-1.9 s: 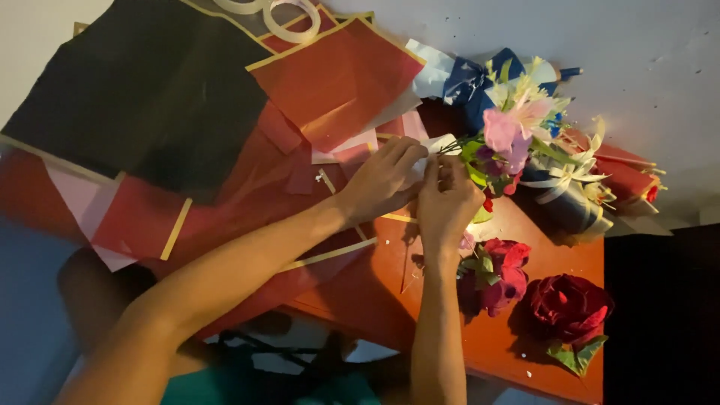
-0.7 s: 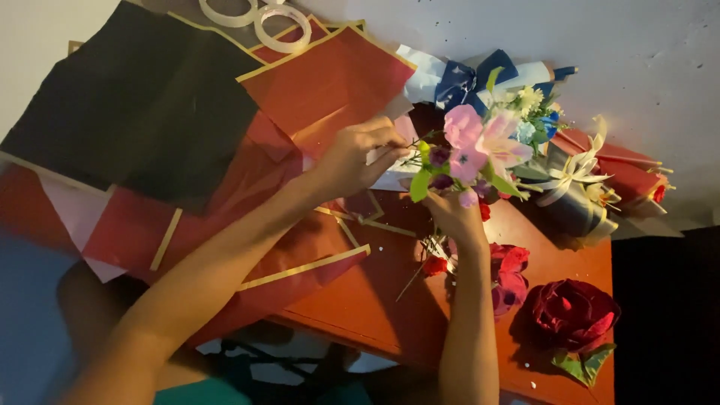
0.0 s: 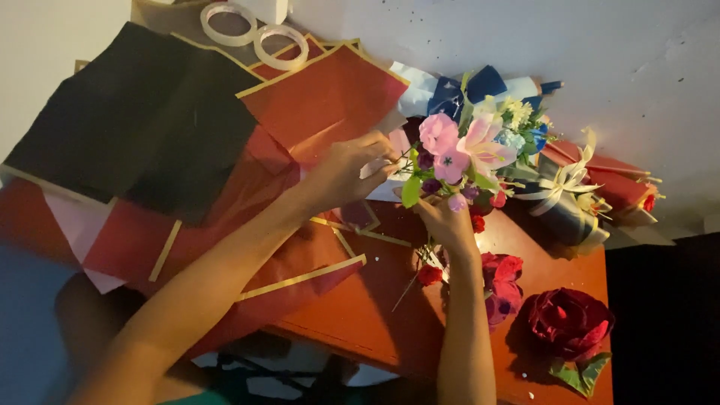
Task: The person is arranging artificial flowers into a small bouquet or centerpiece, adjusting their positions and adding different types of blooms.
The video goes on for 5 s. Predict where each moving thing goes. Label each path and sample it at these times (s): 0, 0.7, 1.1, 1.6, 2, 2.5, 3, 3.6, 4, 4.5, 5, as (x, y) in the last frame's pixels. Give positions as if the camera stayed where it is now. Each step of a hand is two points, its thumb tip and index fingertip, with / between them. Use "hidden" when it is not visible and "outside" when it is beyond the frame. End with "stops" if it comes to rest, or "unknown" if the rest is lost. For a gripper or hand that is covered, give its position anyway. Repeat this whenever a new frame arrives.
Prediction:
pink artificial flower stem: (438, 134) (425, 185) (418, 181) (420, 166) (402, 141) (412, 120) (416, 144) (413, 108) (422, 119) (428, 128) (423, 135)
left hand: (391, 167)/(393, 163) (393, 164)/(396, 165) (395, 162)/(397, 162) (402, 157)/(401, 151) (402, 156)/(401, 155) (401, 148)/(403, 146) (403, 152)/(407, 155) (400, 170)/(405, 137) (388, 164)/(386, 164) stops
right hand: (405, 195)/(411, 198) (406, 199)/(413, 185) (405, 201)/(416, 184) (403, 191)/(411, 177) (404, 193)/(412, 178) (407, 192)/(408, 175) (409, 198)/(409, 185) (407, 200)/(409, 188) (406, 203)/(407, 189) (403, 210)/(405, 201) (404, 206)/(412, 203)

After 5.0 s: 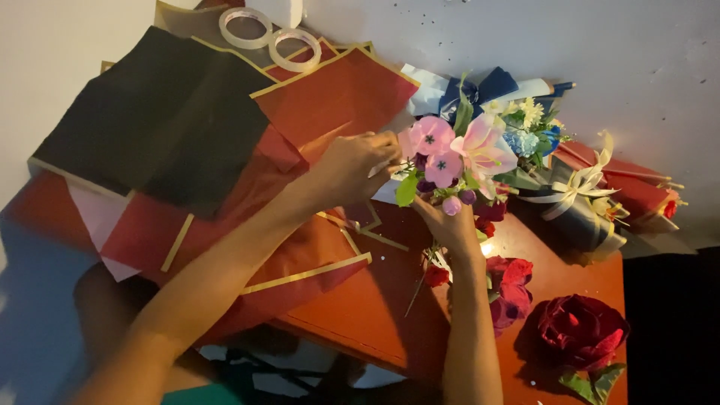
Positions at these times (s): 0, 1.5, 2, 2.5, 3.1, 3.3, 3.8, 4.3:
pink artificial flower stem: (431, 136) (401, 143) (410, 143) (416, 141) (412, 117) (390, 189) (423, 113) (462, 100)
right hand: (412, 208)/(420, 205) (409, 193)/(423, 172) (404, 194)/(419, 178) (401, 195)/(415, 182) (396, 197)/(410, 188) (394, 198)/(409, 190) (391, 199)/(406, 194) (399, 197)/(411, 198)

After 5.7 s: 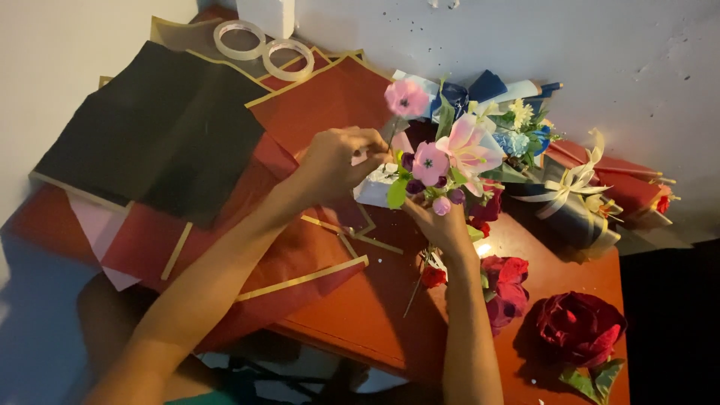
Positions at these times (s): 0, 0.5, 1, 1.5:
pink artificial flower stem: (406, 99) (414, 129) (428, 121) (416, 143)
left hand: (384, 159)/(380, 158) (390, 162)/(385, 162) (396, 168)/(388, 170) (393, 169)/(385, 169)

